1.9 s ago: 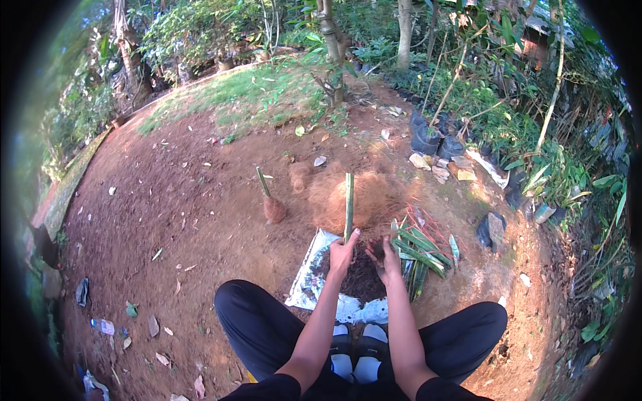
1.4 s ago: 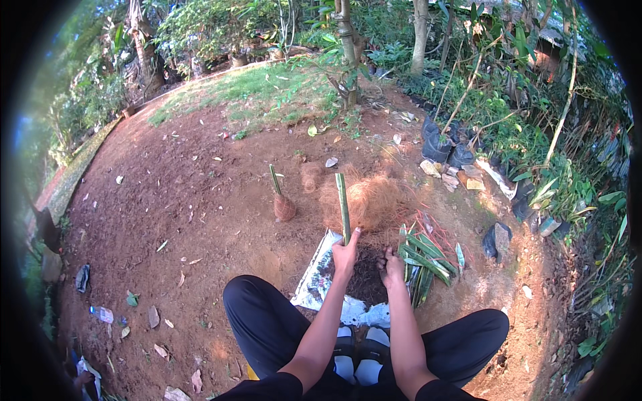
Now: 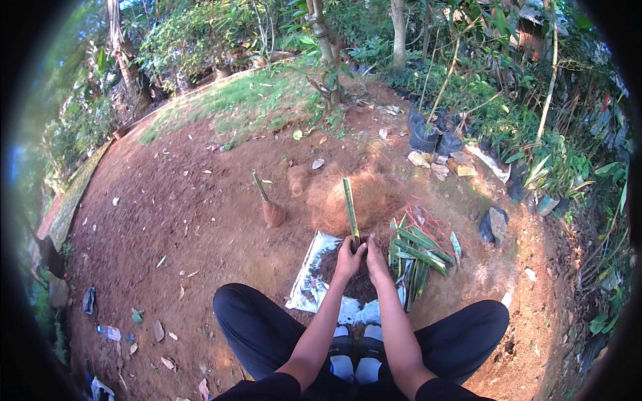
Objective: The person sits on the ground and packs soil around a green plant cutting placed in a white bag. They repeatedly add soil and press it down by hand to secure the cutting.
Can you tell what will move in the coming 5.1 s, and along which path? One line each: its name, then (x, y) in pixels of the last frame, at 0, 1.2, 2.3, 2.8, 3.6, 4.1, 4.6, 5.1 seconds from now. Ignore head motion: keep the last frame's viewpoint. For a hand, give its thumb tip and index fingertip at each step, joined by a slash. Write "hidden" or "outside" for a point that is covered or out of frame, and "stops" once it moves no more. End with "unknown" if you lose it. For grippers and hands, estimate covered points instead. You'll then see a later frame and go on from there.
green snake plant leaf cutting: (351, 213) (332, 214) (303, 226) (317, 222) (307, 221) (313, 215) (304, 213) (350, 211)
left hand: (365, 244)/(358, 239) (354, 232)/(356, 237) (324, 230)/(330, 243) (343, 234)/(345, 240) (333, 233)/(333, 243) (339, 228)/(342, 237) (325, 226)/(330, 235) (364, 238)/(363, 242)
right hand: (375, 235)/(366, 239) (361, 243)/(365, 235) (345, 258)/(347, 256) (350, 258)/(353, 253) (342, 258)/(353, 254) (344, 252)/(355, 243) (343, 251)/(351, 243) (371, 237)/(369, 231)

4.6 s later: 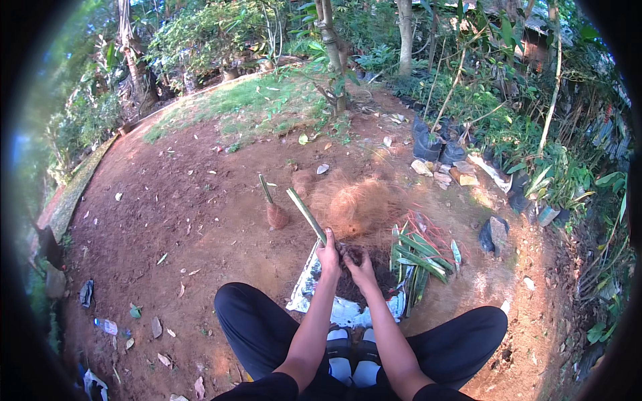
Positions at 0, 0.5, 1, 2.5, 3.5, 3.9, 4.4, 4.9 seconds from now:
green snake plant leaf cutting: (308, 217) (354, 216) (392, 215) (386, 222) (374, 221) (379, 222) (371, 224) (380, 224)
left hand: (329, 230)/(333, 239) (367, 243)/(365, 247) (378, 251)/(374, 236) (340, 245)/(359, 242) (325, 251)/(352, 245) (333, 247)/(358, 243) (315, 255)/(345, 244) (322, 253)/(349, 247)
right hand: (346, 255)/(353, 247) (373, 242)/(371, 237) (383, 239)/(376, 234) (365, 238)/(357, 246) (351, 244)/(352, 254) (356, 243)/(356, 255) (347, 249)/(349, 258) (357, 246)/(355, 255)

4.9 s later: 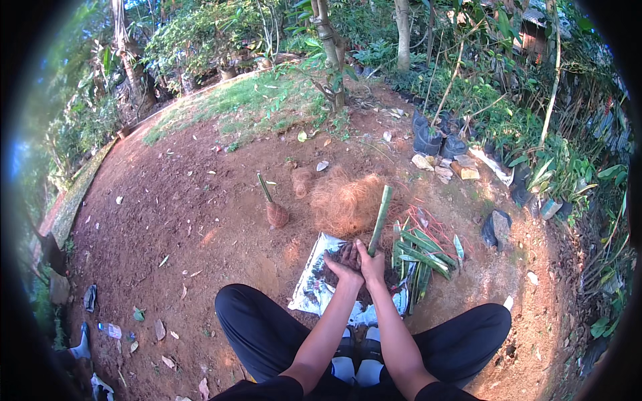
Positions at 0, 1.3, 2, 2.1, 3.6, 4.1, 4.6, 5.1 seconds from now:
green snake plant leaf cutting: (380, 221) (370, 227) (375, 222) (366, 222) (282, 234) (271, 234) (297, 220) (337, 213)
left hand: (323, 251)/(350, 245) (323, 258)/(346, 253) (366, 245)/(367, 247) (365, 246)/(365, 246) (303, 245)/(312, 256) (299, 246)/(302, 254) (323, 238)/(325, 247) (349, 242)/(347, 245)
right hand: (357, 243)/(355, 253) (357, 248)/(353, 256) (379, 242)/(374, 246) (377, 242)/(372, 245) (353, 276)/(370, 265) (354, 272)/(364, 264) (379, 245)/(373, 248) (379, 238)/(369, 236)

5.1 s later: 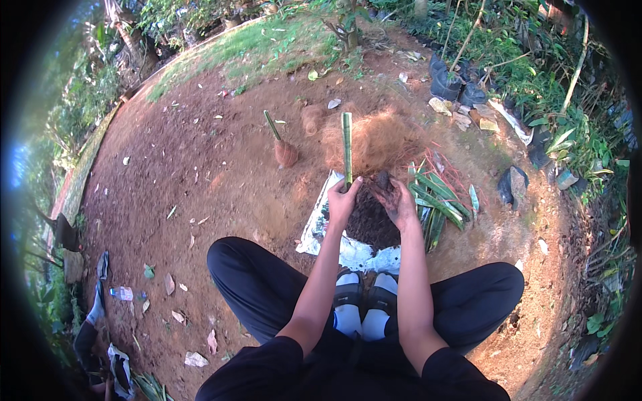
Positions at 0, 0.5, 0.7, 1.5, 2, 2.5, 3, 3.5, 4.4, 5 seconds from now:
green snake plant leaf cutting: (348, 149) (365, 156) (366, 158) (347, 154) (358, 157) (366, 160) (364, 160) (354, 158) stops
left hand: (361, 180)/(359, 184) (371, 190)/(365, 184) (369, 190)/(363, 186) (357, 185)/(354, 185) (362, 189)/(359, 187) (369, 191)/(363, 190) (365, 189)/(361, 189) (361, 188)/(356, 188) stops
right hand: (393, 178)/(382, 175) (383, 180)/(376, 180) (380, 182)/(376, 182) (384, 183)/(379, 181) (383, 184)/(379, 182) (379, 186)/(377, 182) (379, 187)/(380, 182) (380, 190)/(383, 183) (378, 194)/(379, 188) (375, 191)/(375, 186)

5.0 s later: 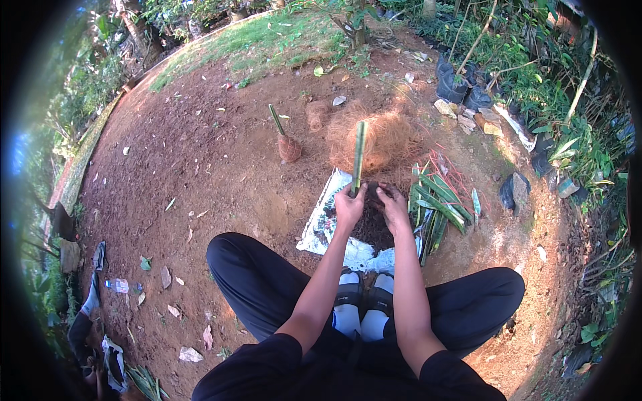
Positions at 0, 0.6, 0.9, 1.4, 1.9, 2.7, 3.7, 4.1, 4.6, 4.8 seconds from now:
green snake plant leaf cutting: (358, 157) (347, 155) (348, 153) (345, 151) (336, 149) (343, 151) (336, 152) (344, 150) stops
left hand: (364, 186)/(362, 189) (359, 182)/(357, 191) (357, 178)/(361, 189) (360, 179)/(360, 174) (349, 174)/(355, 176) (340, 171)/(357, 180) (334, 174)/(352, 179) (349, 177)/(360, 176) stops
right hand: (379, 190)/(379, 185) (384, 189)/(382, 186) (386, 191)/(383, 189) (393, 185)/(391, 185) (399, 183)/(394, 186) (405, 184)/(397, 187) (411, 188)/(401, 190) (407, 186)/(402, 185) (412, 187)/(401, 188) (412, 188)/(401, 196)

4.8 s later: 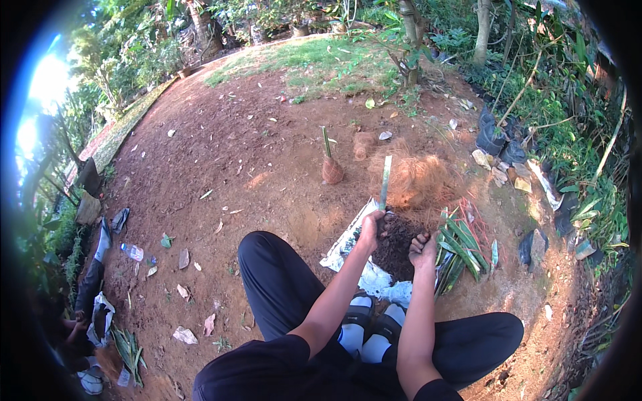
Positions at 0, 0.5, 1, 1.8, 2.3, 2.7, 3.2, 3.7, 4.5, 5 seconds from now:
green snake plant leaf cutting: (385, 183) (382, 181) (387, 182) (374, 181) (387, 168) (393, 155) (391, 146) (387, 159) (394, 172) (396, 177)
left hand: (382, 212)/(389, 209) (380, 207)/(388, 210) (387, 207)/(392, 212) (380, 205)/(389, 208) (393, 195)/(399, 199) (396, 184)/(403, 188) (391, 177)/(397, 182) (385, 187)/(390, 193) (392, 202)/(392, 209) (396, 206)/(396, 215)
right hand: (438, 229)/(427, 235) (430, 233)/(426, 229) (438, 230)/(429, 238) (439, 230)/(435, 230) (441, 216)/(437, 215) (439, 226)/(436, 224) (432, 225)/(431, 219) (431, 216)/(426, 218) (431, 223)/(427, 223) (427, 232)/(420, 230)

